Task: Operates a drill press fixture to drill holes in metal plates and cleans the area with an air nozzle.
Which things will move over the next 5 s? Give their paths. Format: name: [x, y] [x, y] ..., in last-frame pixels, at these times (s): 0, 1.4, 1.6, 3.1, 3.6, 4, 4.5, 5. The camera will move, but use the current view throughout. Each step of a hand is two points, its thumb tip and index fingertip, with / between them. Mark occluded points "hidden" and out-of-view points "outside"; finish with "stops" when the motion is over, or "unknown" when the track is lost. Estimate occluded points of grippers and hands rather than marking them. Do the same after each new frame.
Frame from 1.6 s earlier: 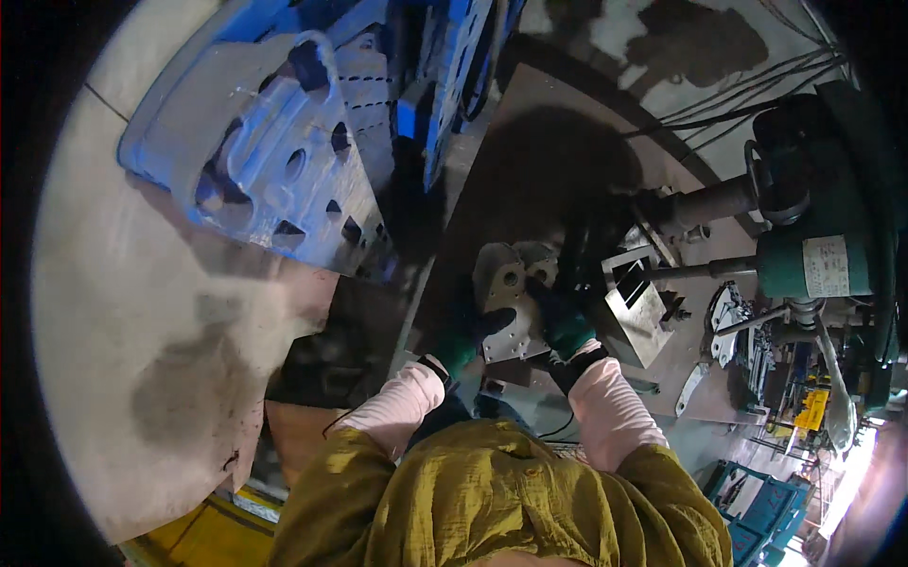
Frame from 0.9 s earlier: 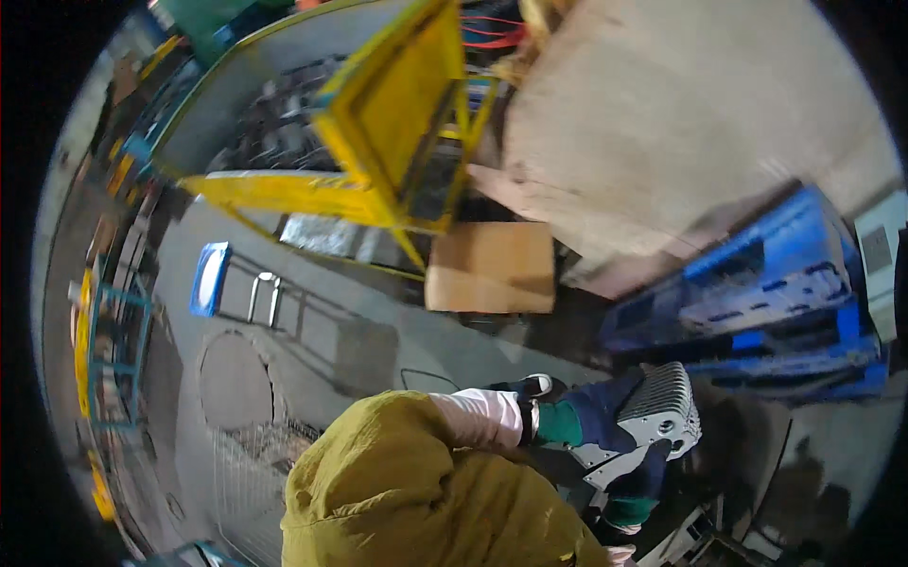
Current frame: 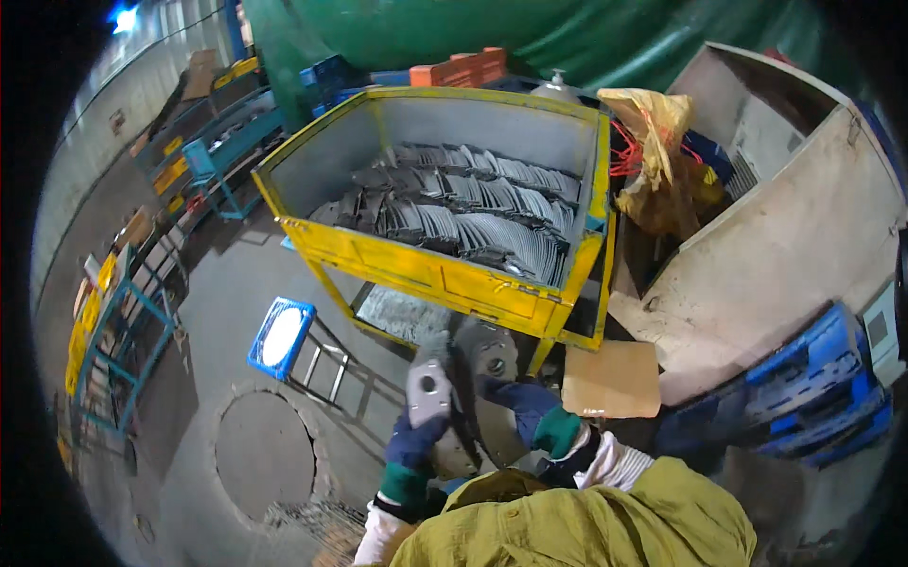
stack of curved metal plates: [437, 404] [383, 226] [422, 218] [495, 181] [474, 189] [435, 170] [359, 90] [484, 115]
stack of curved metal plates: [491, 386] [539, 267] [540, 264] [565, 183] [560, 186] [563, 178] stops
left hand: [438, 421]/[424, 397] [369, 236]/[379, 236] [412, 230]/[420, 223] [489, 190]/[497, 182] [463, 191]/[471, 190] [416, 170]/[422, 169] [349, 102]/[359, 101] [476, 125]/[482, 123]
right hand: [501, 413]/[478, 391] [554, 247]/[557, 246] [552, 237]/[559, 237] [566, 161]/[571, 177] [563, 164]/[571, 173] [518, 148]/[526, 155] [537, 97]/[534, 94] [590, 200]/[618, 180]

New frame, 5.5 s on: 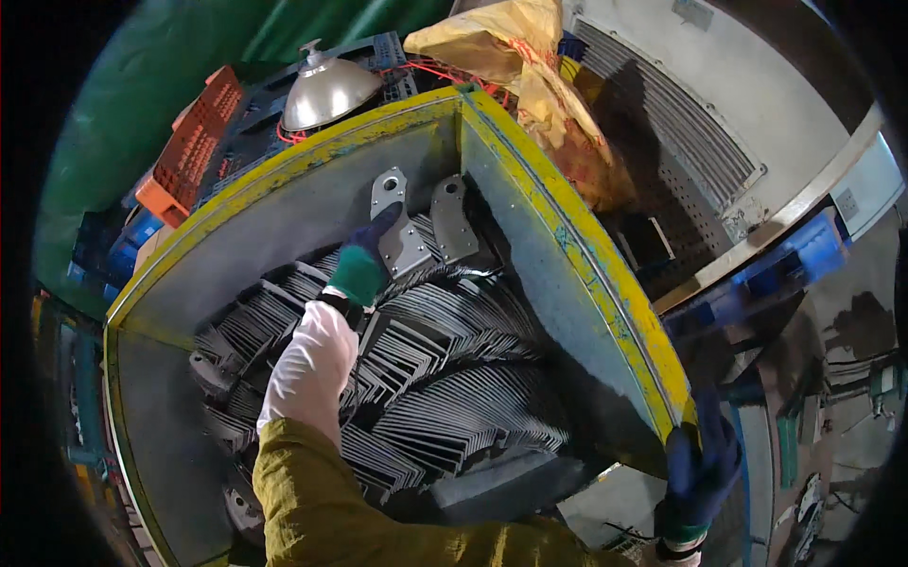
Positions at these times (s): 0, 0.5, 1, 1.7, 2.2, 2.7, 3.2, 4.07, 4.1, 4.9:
stack of curved metal plates: [397, 223] [424, 238] [423, 239] [423, 239] hidden hidden hidden hidden hidden hidden
left hand: [398, 233]/[394, 212] [403, 213]/[394, 214] [322, 244]/[327, 210] unknown
right hand: [681, 437]/[711, 396] [683, 437]/[714, 392] [670, 430]/[709, 398] [653, 518]/[696, 489] outside outside [683, 561]/[676, 563] outside outside outside

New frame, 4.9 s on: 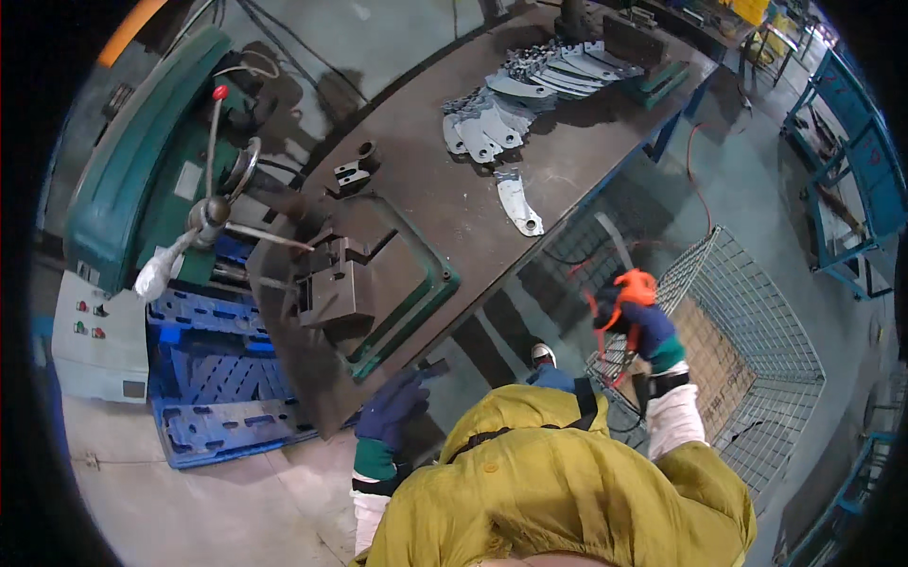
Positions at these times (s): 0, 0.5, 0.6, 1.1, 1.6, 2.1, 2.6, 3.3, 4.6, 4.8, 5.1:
orange air blow gun: [634, 288] [559, 347] [565, 338] [497, 335] [434, 369] [404, 434] [292, 357] [385, 361] [513, 92] [596, 50] [548, 47]
left hand: [415, 407]/[416, 383] [394, 463]/[396, 443] [391, 466]/[390, 446] [392, 473]/[382, 458] [382, 462]/[375, 443] [387, 477]/[374, 460] [398, 493]/[386, 480] [396, 482]/[388, 467] [417, 382]/[409, 369] [419, 383]/[412, 369] [421, 363]/[414, 349]
right hand: [636, 300]/[623, 291] [561, 355]/[571, 354] [555, 354]/[567, 352] [503, 345]/[519, 332] [463, 371]/[471, 348] [432, 420]/[436, 404] [319, 348]/[327, 337] [412, 356]/[420, 335] [519, 98]/[532, 107] [585, 49]/[598, 63] [553, 54]/[565, 60]

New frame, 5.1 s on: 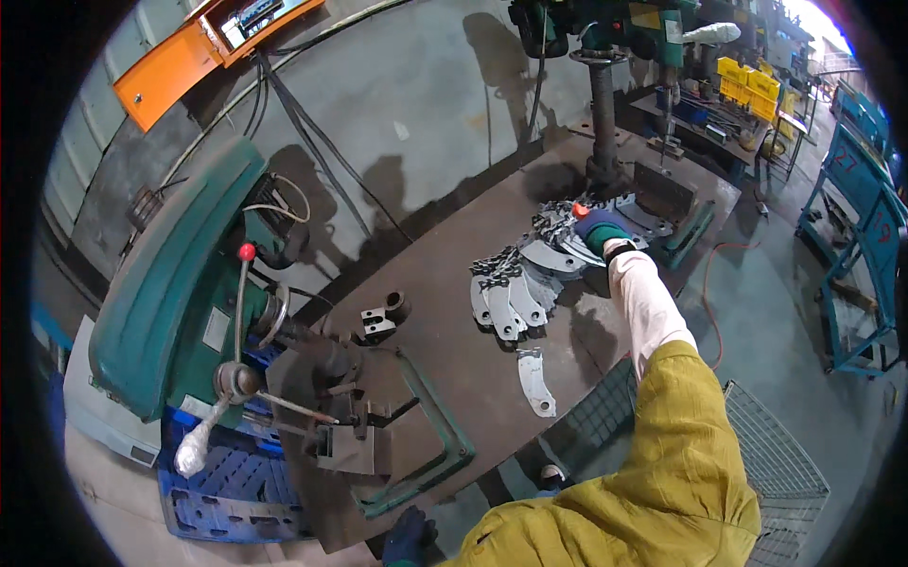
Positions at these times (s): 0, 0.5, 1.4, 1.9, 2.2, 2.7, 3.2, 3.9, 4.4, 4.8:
orange air blow gun: [580, 213] [583, 190] [532, 226] [422, 331] [408, 356] [686, 327] [690, 290] [720, 204] [704, 173] [679, 196]
left hand: [430, 519]/[425, 505] [427, 490]/[421, 477] [438, 536]/[430, 521] [427, 536]/[426, 523] [416, 536]/[416, 528] [412, 519]/[415, 513] [452, 498]/[452, 483] [515, 427]/[516, 417] [522, 437]/[523, 429] [528, 448]/[528, 434]
right hand: [584, 219]/[596, 223] [582, 192]/[590, 199] [531, 237]/[543, 238] [433, 341]/[448, 336] [421, 369]/[433, 367] [669, 328]/[676, 341] [690, 299]/[695, 308] [716, 220]/[717, 221] [694, 179]/[695, 192] [672, 209]/[680, 218]

